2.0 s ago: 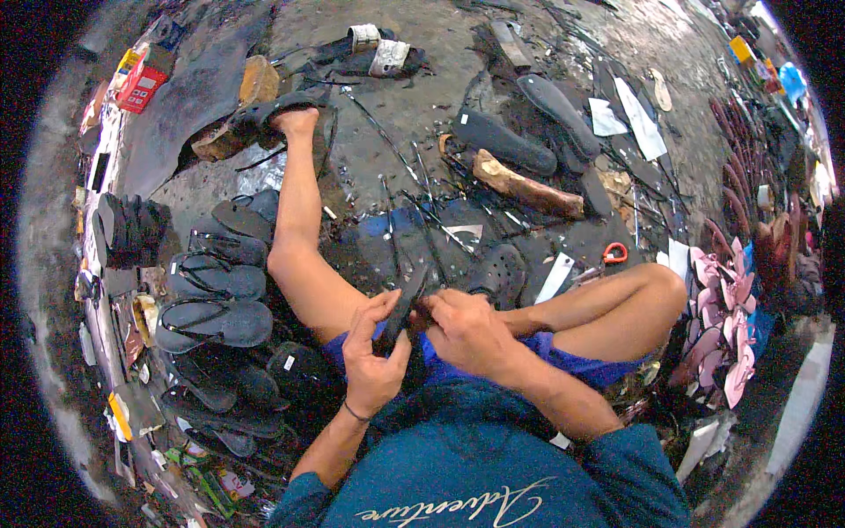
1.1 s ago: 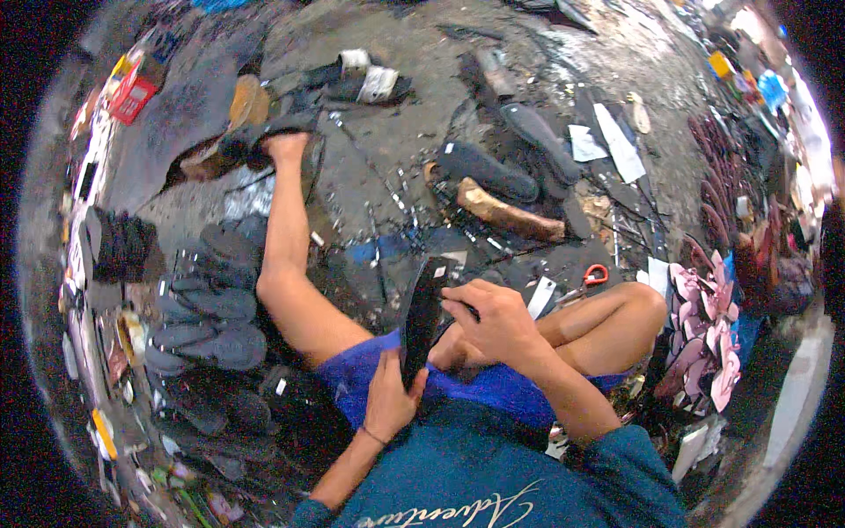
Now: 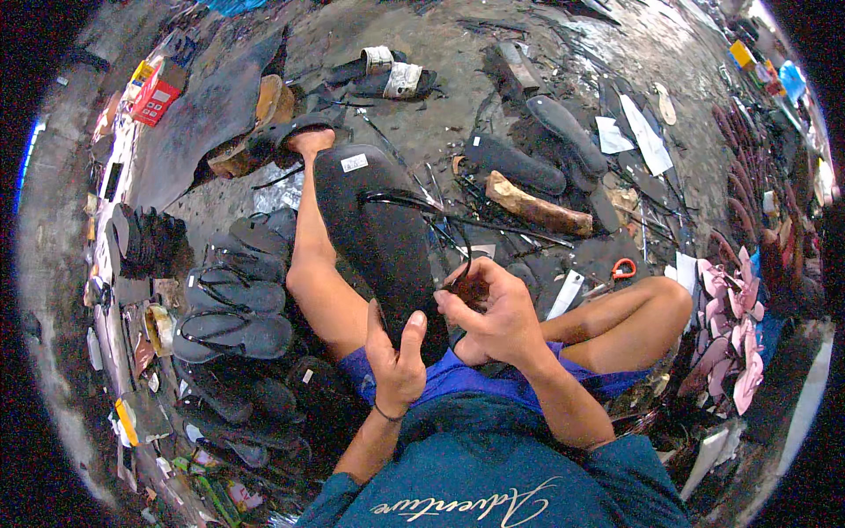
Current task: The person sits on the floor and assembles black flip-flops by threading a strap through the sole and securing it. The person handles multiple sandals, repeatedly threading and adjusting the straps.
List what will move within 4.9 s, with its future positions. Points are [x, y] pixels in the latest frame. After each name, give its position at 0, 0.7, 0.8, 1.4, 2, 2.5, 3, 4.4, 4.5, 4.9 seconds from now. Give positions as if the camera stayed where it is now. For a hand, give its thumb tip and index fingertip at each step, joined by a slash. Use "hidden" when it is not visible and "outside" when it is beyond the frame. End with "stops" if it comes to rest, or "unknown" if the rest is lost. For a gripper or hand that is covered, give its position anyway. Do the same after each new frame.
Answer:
black flip-flop sole: [379, 244] [383, 269] [383, 265] [398, 250] [394, 252] [412, 253] [409, 301] [403, 298] [443, 299] [466, 322]
black sandal strap: [436, 218] [428, 245] [425, 243] [445, 238] [439, 228] [455, 230] [499, 266] [433, 283] [466, 271] [477, 267]
left hand: [414, 314]/[403, 289] [417, 321]/[407, 301] [415, 317]/[405, 298] [425, 324]/[415, 303] [425, 318]/[413, 296] [430, 321]/[420, 296] [378, 352]/[364, 324] [394, 331]/[373, 299] [432, 354]/[415, 315] [445, 367]/[455, 357]
right hand: [441, 294]/[451, 287] [435, 319]/[442, 305] [435, 314]/[443, 301] [439, 307]/[449, 296] [448, 319]/[451, 300] [444, 316]/[450, 306] [528, 237]/[515, 228] [484, 322]/[501, 268] [484, 263]/[503, 233] [471, 268]/[469, 251]

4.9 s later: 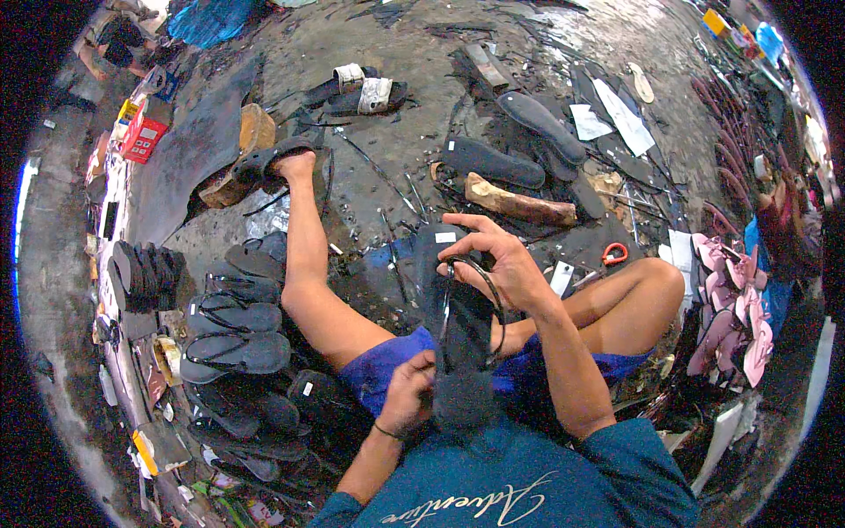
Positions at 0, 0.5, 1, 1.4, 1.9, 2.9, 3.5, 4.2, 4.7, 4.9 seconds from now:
black flip-flop sole: [457, 323] [416, 287] [414, 288] [392, 284] [225, 445] stops
black sandal strap: [456, 268] [396, 232] [396, 233] [368, 238] hidden hidden hidden hidden hidden hidden
black flip-flop sole: [492, 162] [492, 162] [492, 162] [492, 162] [483, 162] [358, 360] [346, 348] [346, 348] [356, 356] [363, 361]
black sandal strap: hidden hidden hidden hidden hidden hidden [449, 184] [418, 317] [398, 301] [386, 310]
left hand: [437, 369]/[447, 358] [425, 318]/[415, 291] [425, 317]/[412, 295] [403, 310]/[386, 289] [198, 462]/[162, 464] [346, 325]/[317, 300] [397, 198]/[389, 187] [387, 264]/[383, 248] [337, 328]/[298, 315] [345, 340]/[306, 327]
right hand: [450, 270]/[446, 253] [444, 319]/[430, 311] [447, 313]/[428, 309] [417, 308]/[423, 293] [510, 179]/[512, 158] [474, 217]/[479, 214] [461, 201]/[461, 190] [420, 297]/[415, 291] [403, 313]/[398, 302] [393, 321]/[387, 310]

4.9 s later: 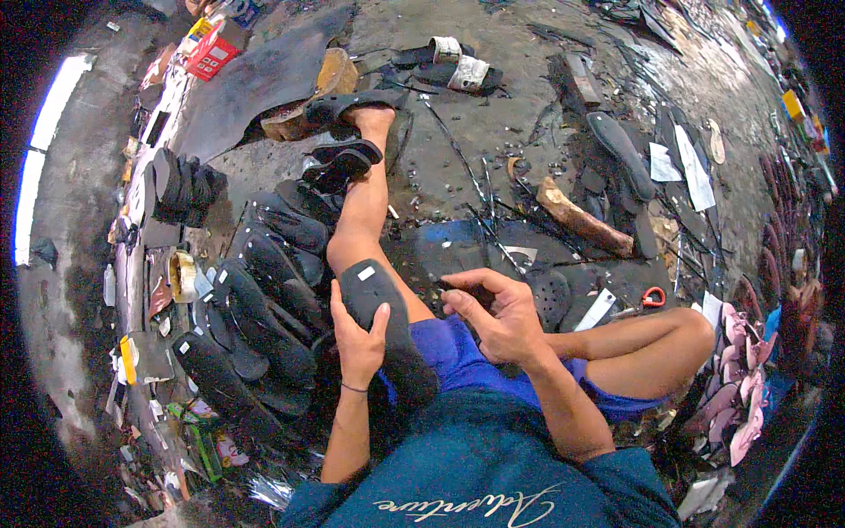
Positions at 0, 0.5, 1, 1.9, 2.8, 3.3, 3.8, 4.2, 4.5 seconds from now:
black flip-flop sole: [388, 330] [425, 310] [427, 312] [435, 310] [461, 314] [493, 348] [469, 294] [423, 263] [429, 250]
black sandal strap: [446, 286] [469, 313] [470, 326] [479, 314] [489, 325] [523, 362] [509, 262] [466, 233] [486, 224]
left hand: [384, 305]/[346, 282] [434, 320]/[423, 301] [430, 333]/[423, 312] [442, 334]/[430, 315] [458, 333]/[459, 310] [479, 363]/[475, 340] [466, 343]/[446, 317] [439, 303]/[432, 280] [450, 310]/[442, 282]
right hand: [451, 300]/[446, 287] [456, 317]/[463, 306] [447, 322]/[459, 314] [464, 316]/[474, 308] [478, 330]/[480, 313] [510, 374]/[505, 340] [502, 278]/[501, 266] [498, 306]/[499, 299] [479, 301]/[483, 288]

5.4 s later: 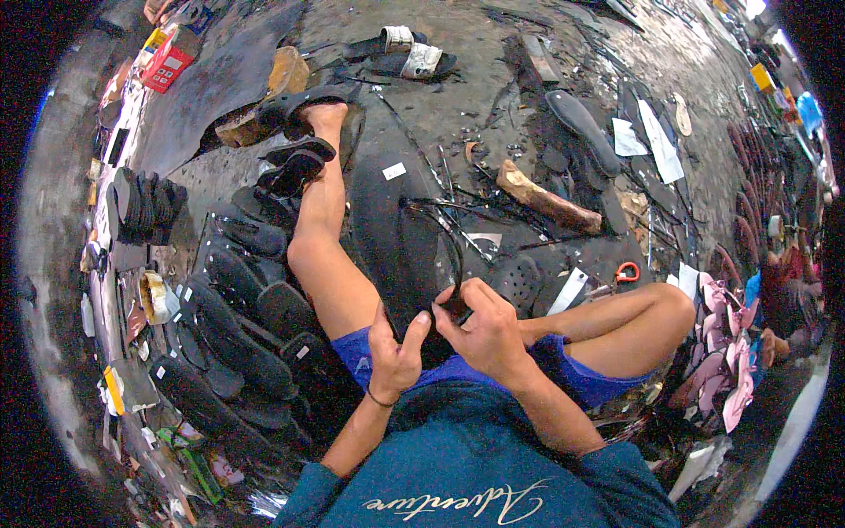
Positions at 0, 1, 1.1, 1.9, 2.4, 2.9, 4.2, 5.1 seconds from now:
black flip-flop sole: [403, 251] [413, 287] [416, 295] [398, 325] [412, 336] [429, 323] [448, 276] hidden
black sandal strap: [446, 227] [527, 253] [509, 252] [448, 326] [458, 332] [463, 316] [459, 241] hidden
left hand: [424, 315]/[414, 289] [405, 352]/[396, 298] [390, 368]/[386, 319] [412, 336]/[405, 312] [418, 344]/[413, 304] [428, 338]/[422, 301] [451, 299]/[440, 271] [216, 249]/[173, 239]
right hand: [441, 305]/[449, 299] [478, 265]/[475, 247] [475, 269]/[468, 258] [429, 325]/[434, 316] [436, 328]/[444, 322] [446, 318]/[454, 309] [467, 221]/[467, 183] [557, 161]/[591, 126]

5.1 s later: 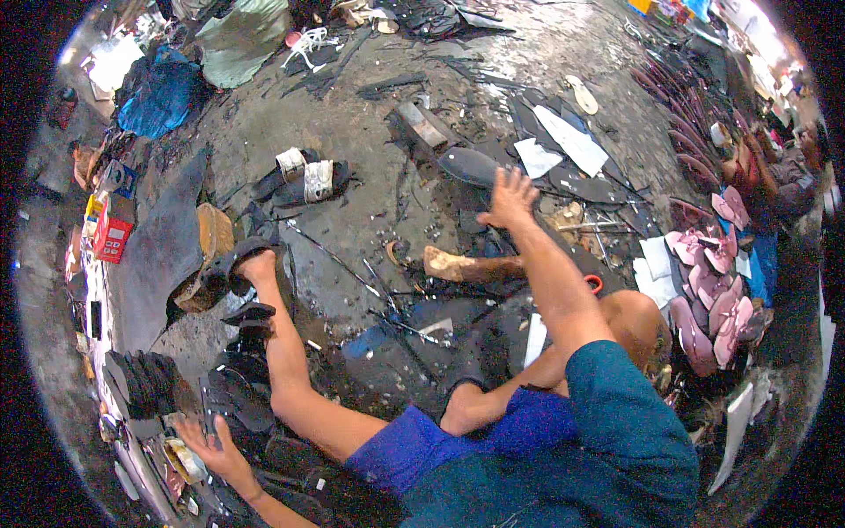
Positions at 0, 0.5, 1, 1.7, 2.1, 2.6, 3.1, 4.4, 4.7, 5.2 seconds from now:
black flip-flop sole: [475, 169] [397, 231] [449, 175] [466, 212] stops
black flip-flop sole: hidden [526, 217] [514, 214] [499, 205] [489, 199] stops
black sandal strap: hidden hidden hidden [555, 195] [536, 192] [429, 256] [427, 291] [452, 296] [415, 321] [421, 326]
orange-handled scissors: [593, 284] [593, 284] [593, 284] [593, 284] [593, 284] [593, 284] [593, 284] [593, 284] [589, 310] [594, 316]
left hand: [217, 417]/[179, 417] [388, 248]/[404, 250] [472, 208]/[433, 181] [436, 238]/[420, 230] [516, 253]/[514, 245] [407, 244]/[410, 237] [376, 269]/[383, 258] [445, 281]/[442, 275] [414, 318]/[418, 312] [419, 325]/[417, 321]
right hand: [484, 217]/[503, 167] [409, 256]/[417, 240] [534, 251]/[550, 209] [571, 202]/[573, 193] [558, 209]/[558, 201] [511, 273]/[508, 281] [521, 309]/[521, 319] [587, 234]/[584, 223] [598, 330]/[589, 291] [597, 327]/[605, 304]

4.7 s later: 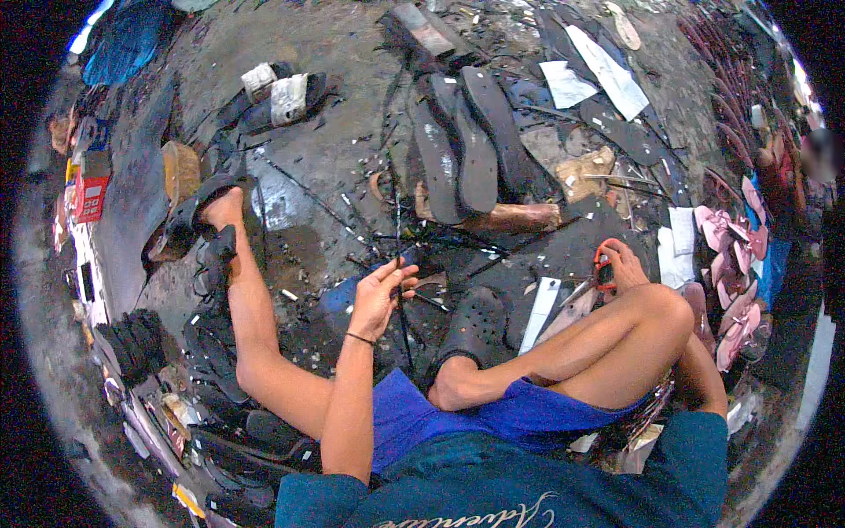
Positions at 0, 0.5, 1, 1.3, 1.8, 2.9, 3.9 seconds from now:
black sandal strap: [400, 271] [407, 274] [409, 273] [462, 325] [427, 431] [413, 366] [391, 322]
left hand: [399, 268]/[404, 259] [405, 275]/[403, 267] [407, 279]/[406, 267] [448, 361]/[451, 334] [337, 474]/[331, 460] [394, 355]/[390, 343] [297, 304]/[275, 286]
right hand: [605, 293]/[603, 249] [605, 289]/[617, 265] [632, 245]/[637, 236] [501, 340]/[487, 330] [514, 374]/[486, 373] [436, 375]/[433, 362] [494, 354]/[482, 341]

